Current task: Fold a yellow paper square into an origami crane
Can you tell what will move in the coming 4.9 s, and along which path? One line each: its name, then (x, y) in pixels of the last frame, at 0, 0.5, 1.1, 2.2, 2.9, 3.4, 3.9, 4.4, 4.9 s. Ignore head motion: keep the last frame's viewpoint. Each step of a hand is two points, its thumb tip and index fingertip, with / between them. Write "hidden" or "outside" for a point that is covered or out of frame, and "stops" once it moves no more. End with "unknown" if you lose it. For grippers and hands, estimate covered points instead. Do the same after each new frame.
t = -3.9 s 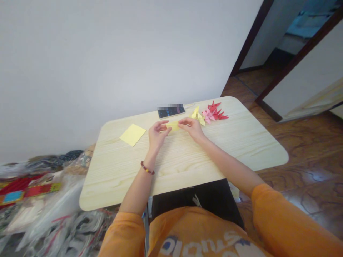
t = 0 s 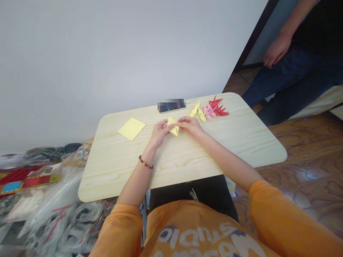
left hand: (176, 125)/(174, 123) (178, 128)/(173, 120) (178, 126)/(175, 120) (180, 128)/(177, 122) (181, 130)/(177, 122) (181, 131)/(178, 122) (182, 134)/(179, 127) (182, 131)/(179, 129) (179, 130)/(177, 126)

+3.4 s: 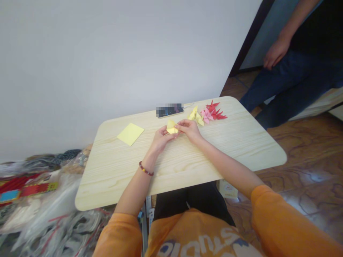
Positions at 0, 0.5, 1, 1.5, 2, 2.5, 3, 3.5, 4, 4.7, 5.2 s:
partly folded yellow origami paper: (172, 128) (174, 131) (174, 131) (174, 131) (173, 130) (171, 129) (171, 129) (172, 132) (173, 134) (175, 135) (175, 136)
left hand: (179, 135)/(176, 127) (180, 139)/(178, 131) (180, 136)/(177, 133) (178, 135)/(175, 130) (173, 130)/(172, 129) (173, 128)/(171, 129) (171, 128)/(171, 127) (173, 129)/(172, 127) (177, 131)/(174, 129) (178, 135)/(173, 130) (179, 137)/(173, 131)
right hand: (174, 126)/(178, 126) (175, 126)/(175, 126) (176, 126)/(177, 126) (179, 127)/(180, 127) (175, 124)/(176, 126) (175, 127)/(175, 126) (174, 129)/(175, 127) (175, 132)/(176, 128) (175, 133)/(177, 131) (174, 130)/(174, 130) (173, 134)/(175, 131)

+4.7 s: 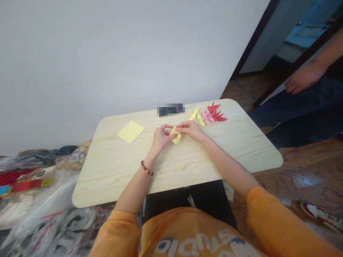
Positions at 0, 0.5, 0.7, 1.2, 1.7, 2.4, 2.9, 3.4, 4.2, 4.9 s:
partly folded yellow origami paper: (176, 135) (176, 136) (176, 136) (175, 135) (175, 135) (172, 132) (169, 130) (169, 127) (170, 129) (173, 133)
left hand: (179, 135)/(174, 129) (179, 137)/(174, 130) (181, 138)/(176, 131) (179, 136)/(173, 130) (179, 136)/(174, 130) (178, 133)/(170, 128) (174, 130)/(169, 126) (173, 129)/(173, 127) (175, 128)/(170, 126) (173, 133)/(173, 132)

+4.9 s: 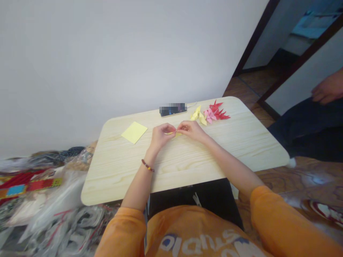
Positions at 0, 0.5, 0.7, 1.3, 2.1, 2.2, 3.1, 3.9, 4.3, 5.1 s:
partly folded yellow origami paper: (176, 132) (177, 124) (176, 122) (173, 127) (174, 124) (175, 124) (176, 122) (181, 125) stops
left hand: (176, 133)/(175, 132) (166, 127)/(165, 123) (169, 122)/(167, 118) (179, 130)/(174, 119) (174, 126)/(172, 125) (174, 126)/(173, 124) (173, 124)/(172, 121) (182, 130)/(178, 124) (178, 127)/(177, 123) (178, 127)/(179, 126)
right hand: (177, 132)/(178, 132) (182, 123)/(183, 124) (181, 122)/(183, 122) (177, 129)/(180, 127) (180, 122)/(182, 121) (179, 123)/(182, 121) (179, 125)/(180, 122) (181, 122)/(182, 122) stops

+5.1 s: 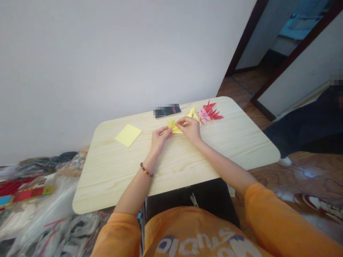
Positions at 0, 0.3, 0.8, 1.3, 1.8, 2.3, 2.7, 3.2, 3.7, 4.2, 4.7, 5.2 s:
partly folded yellow origami paper: (175, 127) (174, 129) (171, 129) (170, 127) (171, 126) (171, 127) (169, 128) (171, 129) (173, 130) (171, 129) (174, 133) (175, 137)
left hand: (173, 129)/(173, 128) (176, 132)/(174, 129) (172, 129)/(173, 130) (171, 128)/(171, 129) (173, 129)/(173, 126) (173, 129)/(173, 126) (169, 126)/(170, 128) (173, 129)/(171, 128) (172, 127)/(172, 129) (173, 128)/(170, 130) (177, 133)/(173, 134) (177, 137)/(174, 137)
right hand: (176, 123)/(177, 124) (177, 125)/(177, 126) (174, 129)/(174, 131) (172, 124)/(175, 126) (173, 124)/(176, 124) (173, 126)/(176, 125) (173, 125)/(175, 126) (172, 129)/(174, 127) (172, 130)/(174, 128) (172, 129)/(173, 128) (173, 129)/(173, 126) (174, 133)/(176, 129)

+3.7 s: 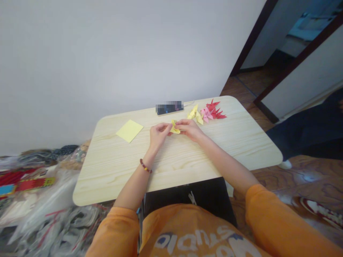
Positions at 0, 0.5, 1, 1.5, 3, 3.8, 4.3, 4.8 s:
partly folded yellow origami paper: (175, 128) (173, 127) (175, 131) (177, 135) (177, 144) (176, 144) (177, 142) (177, 137)
left hand: (174, 125)/(174, 126) (175, 126)/(172, 127) (178, 131)/(174, 132) (178, 134)/(175, 134) (177, 146)/(173, 146) (174, 147)/(174, 146) (174, 144)/(176, 144) (176, 139)/(177, 138)
right hand: (174, 128)/(176, 126) (174, 126)/(175, 126) (174, 126)/(175, 124) (176, 130)/(178, 127) (179, 137)/(180, 135) (179, 138)/(179, 136) (180, 135)/(178, 134) (178, 131)/(179, 127)

